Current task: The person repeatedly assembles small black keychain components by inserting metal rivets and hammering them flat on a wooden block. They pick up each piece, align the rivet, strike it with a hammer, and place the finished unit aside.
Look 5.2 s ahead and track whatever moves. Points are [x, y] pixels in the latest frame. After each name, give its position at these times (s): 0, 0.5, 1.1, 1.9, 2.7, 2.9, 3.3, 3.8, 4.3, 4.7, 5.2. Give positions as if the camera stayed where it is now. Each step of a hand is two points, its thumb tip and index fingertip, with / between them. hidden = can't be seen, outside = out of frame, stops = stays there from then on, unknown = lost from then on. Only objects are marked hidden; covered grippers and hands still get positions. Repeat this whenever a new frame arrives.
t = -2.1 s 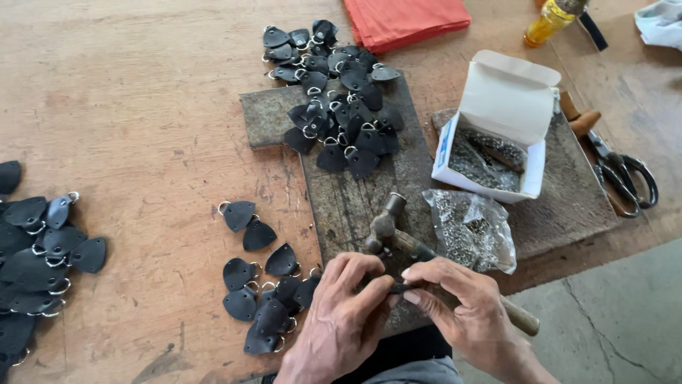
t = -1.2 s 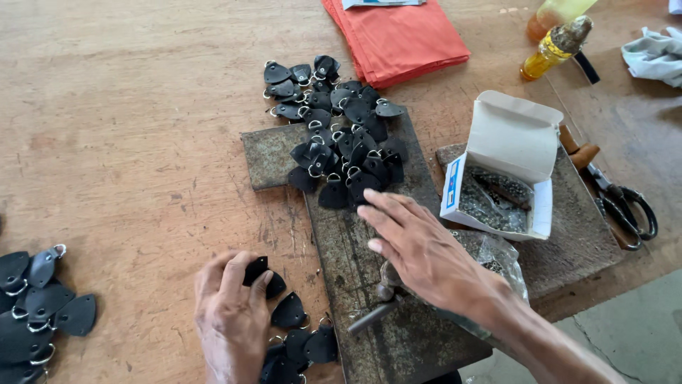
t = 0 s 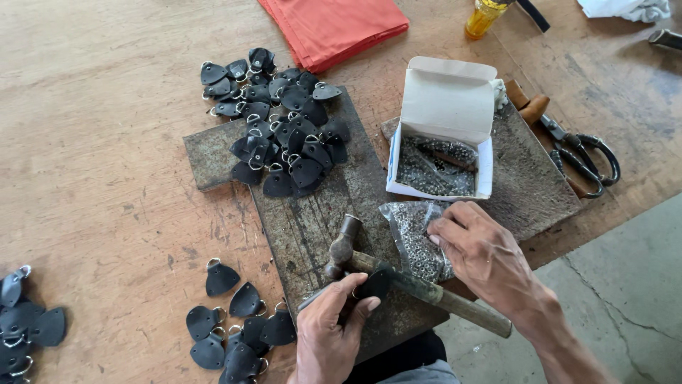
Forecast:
black leather tab with D-ring: [373, 285] [375, 289] [370, 290] [388, 328] [395, 308] [395, 292] [392, 286] [395, 278] [393, 273] [380, 283] [379, 307]
left hand: [376, 300]/[361, 275] [365, 297]/[363, 271] [352, 295]/[354, 273] [354, 329]/[371, 320] [389, 311]/[382, 298] [376, 303]/[378, 287] [384, 295]/[377, 294] [387, 293]/[382, 286] [387, 289]/[384, 281] [373, 298]/[376, 287] [375, 321]/[378, 306]
right hand: [434, 239]/[433, 232] [443, 244]/[445, 234] [443, 238]/[430, 229] [394, 311]/[383, 282] [398, 311]/[390, 276] [414, 297]/[398, 268] [440, 178]/[436, 175] [435, 177]/[430, 174] [446, 164]/[439, 162] [399, 297]/[391, 291] [384, 315]/[387, 294]

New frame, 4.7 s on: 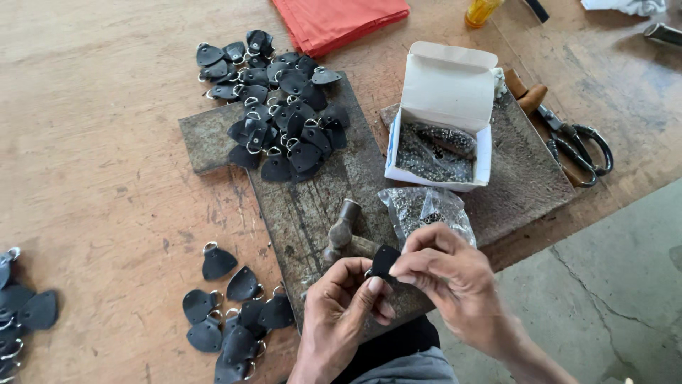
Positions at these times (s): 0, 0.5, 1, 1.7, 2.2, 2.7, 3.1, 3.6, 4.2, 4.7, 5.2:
ball-peen hammer: [371, 249] [371, 249] [371, 249] [371, 249] [371, 249] [371, 249] [371, 249] [371, 249] [371, 249] [371, 249] [381, 290]
metal rivet punch rod: [319, 278] [319, 278] [319, 278] [319, 278] [319, 278] [319, 278] [328, 274] [290, 290] [323, 329] [331, 343] [347, 367]
black leather tab with D-ring: [385, 262] [386, 277] [393, 336] [366, 299] [361, 328] [384, 327] [374, 314] [346, 311] [356, 326] [357, 328] [355, 343]
left hand: [377, 280]/[380, 269] [380, 301]/[382, 288] [390, 351]/[379, 336] [364, 311]/[351, 303] [355, 342]/[345, 326] [369, 333]/[362, 317] [329, 289]/[325, 267] [301, 306]/[295, 294] [342, 325]/[337, 316] [348, 332]/[341, 319] [354, 341]/[351, 327]
right hand: [403, 278]/[395, 273] [388, 295]/[392, 274] [396, 348]/[400, 331] [379, 309]/[376, 287] [375, 340]/[369, 312] [372, 345]/[367, 314] [386, 317]/[370, 302] [363, 314]/[350, 290] [367, 354]/[357, 343] [371, 348]/[361, 342] [388, 288]/[390, 263]

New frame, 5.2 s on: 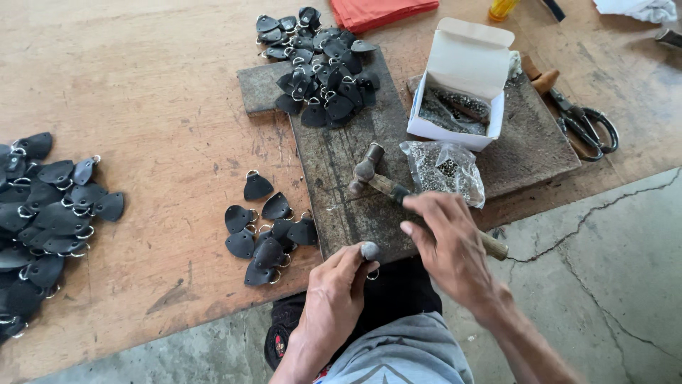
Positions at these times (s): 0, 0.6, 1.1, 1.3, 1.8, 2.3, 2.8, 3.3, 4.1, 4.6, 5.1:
ball-peen hammer: [403, 195] [478, 223] [444, 260] [412, 204] [406, 190] stops
metal rivet punch rod: [369, 255] [379, 256] [374, 256] [343, 236] [346, 234] [369, 204] stops
black leather tab with D-ring: [372, 267] [376, 270] [372, 261] [371, 258] [374, 261] [400, 232] [383, 224] [375, 230] [346, 104] stops
black leather tab with D-ring: [257, 187] [257, 187] [257, 187] [257, 187] [257, 187] [257, 187] [257, 187] [257, 187] [291, 184] [398, 225] [412, 216]
left hand: [371, 264]/[371, 249] [378, 264]/[376, 250] [372, 256]/[373, 248] [358, 247]/[354, 241] [359, 245]/[352, 238] [365, 223]/[362, 204] [371, 233]/[367, 189] [362, 221]/[354, 203] [297, 195]/[288, 181] [392, 239]/[387, 222] [384, 232]/[397, 217]
right hand: [405, 228]/[408, 205] [477, 250]/[465, 231] [441, 276]/[424, 251] [414, 223]/[410, 188] [373, 274]/[368, 243] [414, 248]/[416, 242] [400, 238]/[401, 230] [387, 232]/[390, 223] [440, 164]/[435, 152] [453, 190]/[445, 183] [450, 185]/[449, 181]

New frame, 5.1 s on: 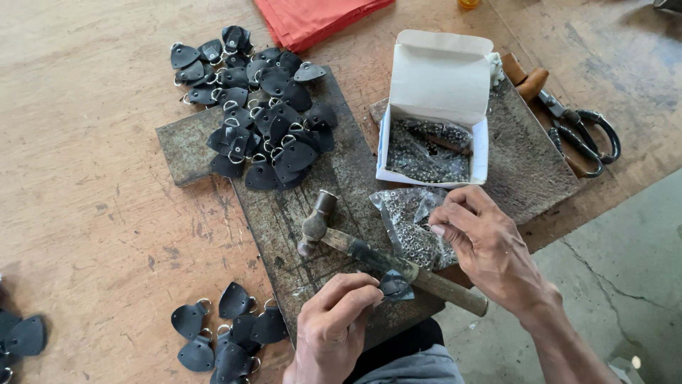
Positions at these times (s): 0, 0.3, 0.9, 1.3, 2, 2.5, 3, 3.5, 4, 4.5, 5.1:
metal rivet punch rod: [340, 286] [340, 286] [340, 286] [340, 286] [340, 286] [340, 286] [340, 286] [340, 286] [305, 292] [321, 318] [318, 331]
black leather tab with D-ring: [394, 286] [405, 306] [414, 333] [407, 281] [387, 228] [389, 240] [392, 273] [401, 312] [347, 310] [354, 322] [352, 324]
left hand: [365, 302]/[376, 289] [375, 327]/[388, 310] [399, 346]/[410, 320] [396, 288]/[391, 275] [377, 244]/[379, 234] [385, 260]/[387, 250] [392, 303]/[384, 283] [396, 330]/[380, 310] [304, 310]/[300, 286] [343, 319]/[338, 310] [335, 326]/[327, 319]
right hand: [434, 231]/[433, 224] [409, 299]/[408, 298] [405, 319]/[410, 298] [440, 200]/[431, 195] [432, 149]/[431, 147] [403, 254]/[396, 250] [394, 289]/[391, 270] [409, 319]/[402, 291] [365, 307]/[343, 286] [359, 347]/[355, 333] [365, 346]/[360, 342]

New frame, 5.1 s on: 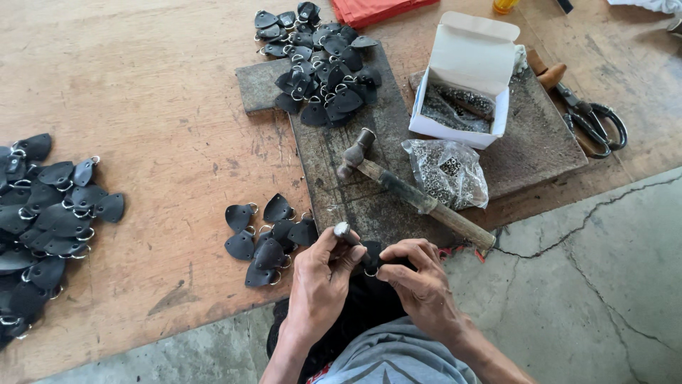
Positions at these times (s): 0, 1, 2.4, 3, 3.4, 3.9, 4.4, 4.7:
ball-peen hammer: [410, 195] [405, 192] [445, 219] [412, 186] stops
metal rivet punch rod: [351, 238] [368, 248] [356, 245] [345, 241] [366, 208] [358, 200] stops
black leather tab with D-ring: [373, 258] [374, 260] [375, 256] [376, 257] [382, 244] [386, 227] [318, 98] [318, 98]
black leather tab with D-ring: [277, 209] [277, 209] [277, 209] [277, 209] [277, 209] [277, 209] [287, 221] [309, 211]
left hand: [361, 248]/[355, 242] [370, 256]/[367, 242] [364, 254]/[363, 248] [357, 248]/[355, 244] [359, 225]/[362, 202] [379, 255]/[380, 231] [294, 228]/[278, 220] [311, 221]/[297, 214]
right hand: [382, 281]/[378, 274] [393, 208]/[403, 180] [446, 247]/[435, 205] [377, 278]/[369, 241] [395, 259]/[395, 253] [391, 246]/[393, 231] [377, 179]/[368, 153] [419, 198]/[413, 188]

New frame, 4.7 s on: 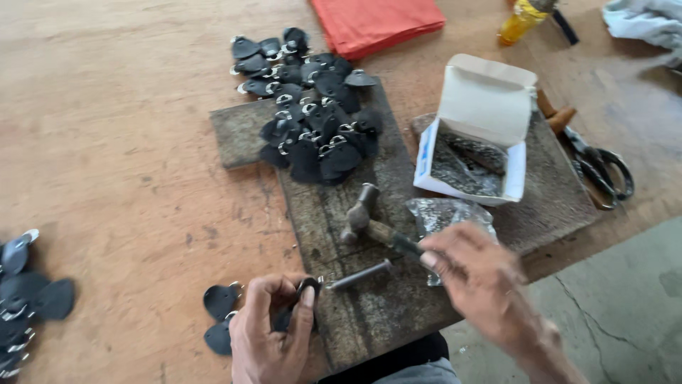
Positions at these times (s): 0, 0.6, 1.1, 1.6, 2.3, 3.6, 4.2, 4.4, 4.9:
black leather tab with D-ring: [306, 290] [410, 297] [421, 297] [419, 298] [418, 299] [446, 326] [444, 319] [445, 304] [427, 258]
left hand: [306, 291]/[290, 286] [393, 302]/[392, 283] [400, 307]/[400, 291] [399, 307]/[397, 292] [399, 306]/[396, 293] [405, 316]/[415, 310] [412, 311]/[414, 303] [415, 301]/[414, 287] [415, 264]/[413, 262]
right hand: [427, 261]/[420, 248] [457, 243]/[456, 234] [455, 237]/[455, 228] [455, 232]/[459, 231] [459, 238]/[462, 230] [436, 309]/[435, 289] [435, 309]/[438, 268] [444, 306]/[441, 262] [470, 176]/[469, 175]

